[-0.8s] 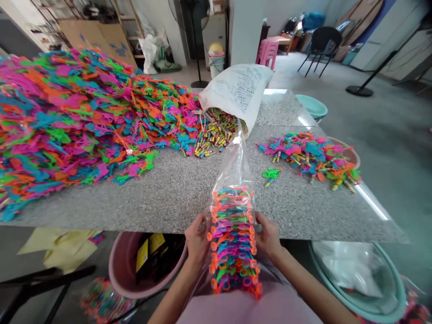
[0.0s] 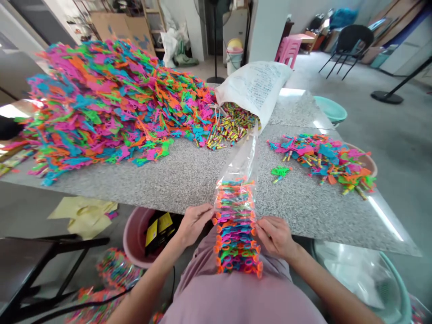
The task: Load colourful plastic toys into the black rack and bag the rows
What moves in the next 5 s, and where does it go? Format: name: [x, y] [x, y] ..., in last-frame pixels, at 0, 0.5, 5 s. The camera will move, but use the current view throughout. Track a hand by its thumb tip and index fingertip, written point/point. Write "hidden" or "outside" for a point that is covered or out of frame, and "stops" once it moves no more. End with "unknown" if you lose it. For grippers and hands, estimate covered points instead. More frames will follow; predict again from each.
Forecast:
clear plastic bag: [238, 182] [237, 211] hidden
packed row of colourful toys: [237, 228] [238, 238] hidden
left hand: [214, 210]/[213, 222] [210, 266]/[213, 269] [214, 182]/[217, 178]
right hand: [257, 225]/[259, 235] [263, 266]/[264, 272] [273, 177]/[270, 174]

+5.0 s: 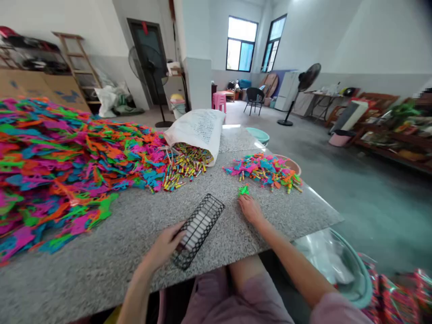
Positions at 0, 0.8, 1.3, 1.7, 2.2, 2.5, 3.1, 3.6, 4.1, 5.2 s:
black plastic rack: [198, 230] [220, 212] [220, 212] [220, 212] [215, 217] [220, 215] stops
green plastic toy: [243, 191] [209, 208] [201, 217] [204, 216] [194, 216] [192, 217] [195, 221] [194, 222] [196, 222] [200, 225]
blue and pink plastic toy: hidden hidden hidden hidden hidden [244, 168] [225, 190] [201, 196] [195, 203] [198, 202]
pink and blue plastic toy: hidden hidden hidden hidden hidden [226, 162] [226, 162] [226, 162] [226, 162] [202, 199]
left hand: [181, 230]/[184, 224] [237, 242]/[233, 223] [237, 241]/[234, 222] [238, 241]/[234, 224] [201, 234]/[190, 225] [201, 225]/[196, 221] [200, 231]/[198, 227] [200, 231]/[199, 229] [202, 232]/[201, 229] [205, 232]/[204, 231]
right hand: [239, 201]/[236, 198] [203, 225]/[207, 223] [199, 229]/[204, 224] [201, 230]/[207, 226] [234, 213]/[229, 207] [241, 175]/[245, 174] [222, 207]/[225, 206] [199, 211]/[197, 209] [200, 218]/[195, 213] [209, 199]/[206, 203]

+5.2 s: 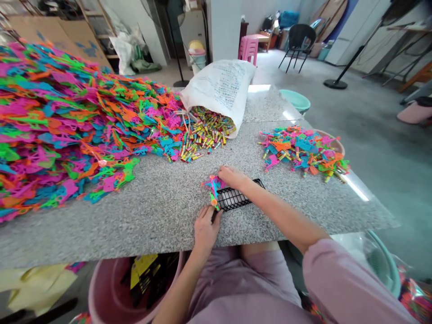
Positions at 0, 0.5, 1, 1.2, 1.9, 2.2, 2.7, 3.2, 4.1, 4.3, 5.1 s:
pink and blue plastic toy: [219, 183] [232, 197] [222, 199] [222, 202] [220, 201] [220, 201] [220, 201] [220, 201] hidden hidden hidden
pink plastic toy with blue backing: [271, 161] [271, 161] [271, 161] [271, 161] [269, 159] [225, 181] [216, 179] [213, 178] hidden hidden hidden
blue plastic toy: hidden hidden hidden hidden hidden hidden hidden hidden [252, 191] [244, 190] [226, 194]
left hand: [220, 211]/[219, 209] [217, 214]/[218, 209] [217, 216]/[218, 210] [214, 215]/[209, 196] [221, 206]/[222, 193] [220, 206]/[222, 195] [219, 204]/[223, 193] [217, 203]/[220, 193] [222, 204]/[223, 193] [222, 204]/[223, 194] [227, 204]/[227, 187]
right hand: [225, 176]/[222, 179] [222, 210]/[225, 209] [223, 208]/[222, 204] [221, 210]/[221, 202] [274, 161]/[269, 161] [218, 188]/[217, 178] [213, 189]/[210, 179] [262, 153]/[266, 149] [236, 197]/[235, 193] [230, 201]/[232, 199] [223, 204]/[220, 203]

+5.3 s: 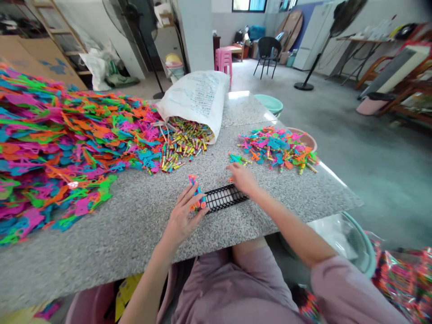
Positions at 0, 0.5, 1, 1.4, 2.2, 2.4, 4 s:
orange plastic toy: [234, 177] [224, 176] [208, 180] [202, 187] [199, 185] [199, 185] hidden
green and blue plastic toy: [236, 158] [236, 158] [236, 158] [236, 158] [230, 172] [222, 190] [203, 199]
right hand: [232, 180]/[224, 176] [218, 188]/[218, 182] [204, 195]/[202, 189] [200, 197]/[196, 188] [227, 185]/[227, 183] [213, 206]/[211, 205] [264, 167]/[262, 169]

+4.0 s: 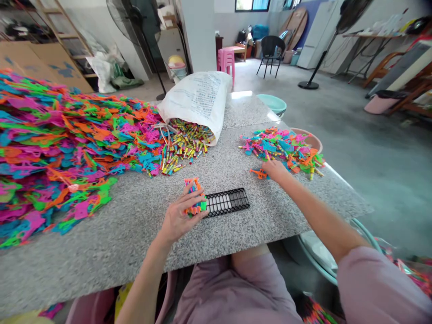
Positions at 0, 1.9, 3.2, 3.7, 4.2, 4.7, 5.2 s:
orange plastic toy: [260, 174] [203, 187] hidden hidden hidden hidden hidden
orange and blue plastic toy: hidden hidden [291, 166] [276, 174] [223, 186] [208, 184] [206, 188]

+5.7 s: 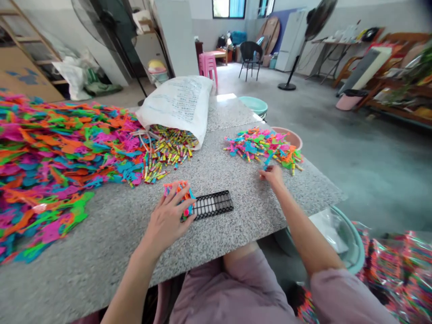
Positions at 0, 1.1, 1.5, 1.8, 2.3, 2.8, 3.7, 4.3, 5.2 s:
blue plastic toy: [267, 163] [196, 205] [196, 205] [196, 205] hidden hidden hidden hidden hidden
light blue plastic toy: hidden [251, 150] [237, 163] [224, 174] [203, 185] [201, 190] [192, 189] [192, 189] hidden
pink and blue plastic toy: hidden hidden hidden hidden hidden hidden [244, 151] [211, 204] [199, 205]
left hand: [193, 213]/[195, 203] [196, 212]/[197, 200] [195, 212]/[197, 202] [196, 215]/[198, 202] [197, 214]/[197, 203] [197, 214]/[198, 202] [195, 210]/[197, 198] [195, 214]/[199, 199] [199, 209]/[204, 196]
right hand: [252, 171]/[252, 170] [239, 169]/[243, 164] unknown

